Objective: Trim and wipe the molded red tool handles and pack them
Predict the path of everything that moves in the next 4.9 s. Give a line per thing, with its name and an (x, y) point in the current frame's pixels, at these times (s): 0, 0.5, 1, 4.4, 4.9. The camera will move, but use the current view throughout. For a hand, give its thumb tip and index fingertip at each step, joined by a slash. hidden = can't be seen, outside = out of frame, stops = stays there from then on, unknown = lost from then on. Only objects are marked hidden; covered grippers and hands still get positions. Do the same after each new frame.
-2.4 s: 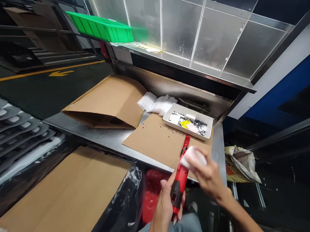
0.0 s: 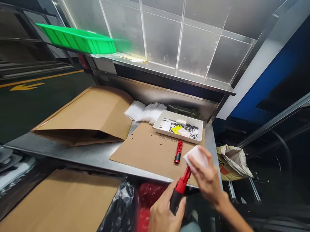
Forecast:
red and black tool handle: (181, 187) (181, 191) (181, 197) hidden (292, 218)
white wiping sponge: (196, 158) (204, 151) (201, 170) (210, 130) (210, 130)
right hand: (192, 178)/(184, 166) (195, 174)/(188, 162) (201, 181)/(194, 170) unknown

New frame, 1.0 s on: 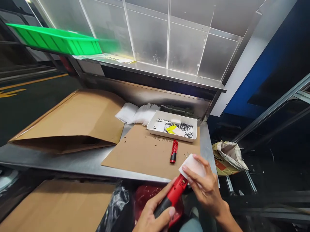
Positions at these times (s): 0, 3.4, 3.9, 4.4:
red and black tool handle: (173, 197) hidden (281, 204) (293, 211)
white wiping sponge: (192, 168) (190, 125) stops

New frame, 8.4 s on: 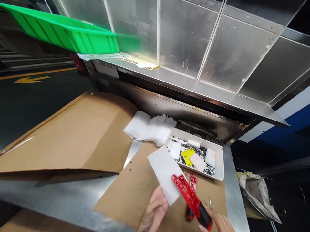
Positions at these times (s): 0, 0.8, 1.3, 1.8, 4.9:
red and black tool handle: (192, 193) (192, 193) (192, 193) (192, 193) outside
white foam sleeve: (166, 173) outside outside outside hidden
left hand: (169, 191)/(171, 179) outside/(206, 224) outside outside outside

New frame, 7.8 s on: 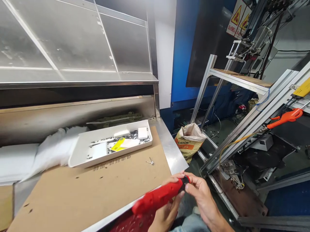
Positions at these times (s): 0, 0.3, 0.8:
red and black tool handle: (161, 196) (156, 182) (123, 196)
left hand: (180, 194)/(171, 182) (162, 186)/(161, 171) (127, 203)/(133, 190)
right hand: (185, 185)/(179, 185) (192, 184)/(191, 189) (183, 170)/(183, 177)

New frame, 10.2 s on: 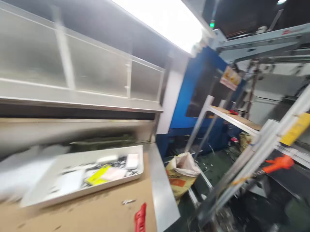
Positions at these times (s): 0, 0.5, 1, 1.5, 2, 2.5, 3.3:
white wiping sponge: (132, 161) (132, 161) (123, 161) outside outside outside outside

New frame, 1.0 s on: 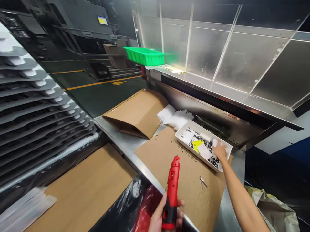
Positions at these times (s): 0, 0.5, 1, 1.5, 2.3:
red and black tool handle: hidden (164, 213) outside outside outside
white wiping sponge: (216, 143) (185, 177) (179, 194) (184, 197) (173, 218)
right hand: (213, 144)/(218, 142) (180, 205)/(169, 190) (166, 230)/(157, 210) (168, 230)/(162, 204) outside/(160, 216)

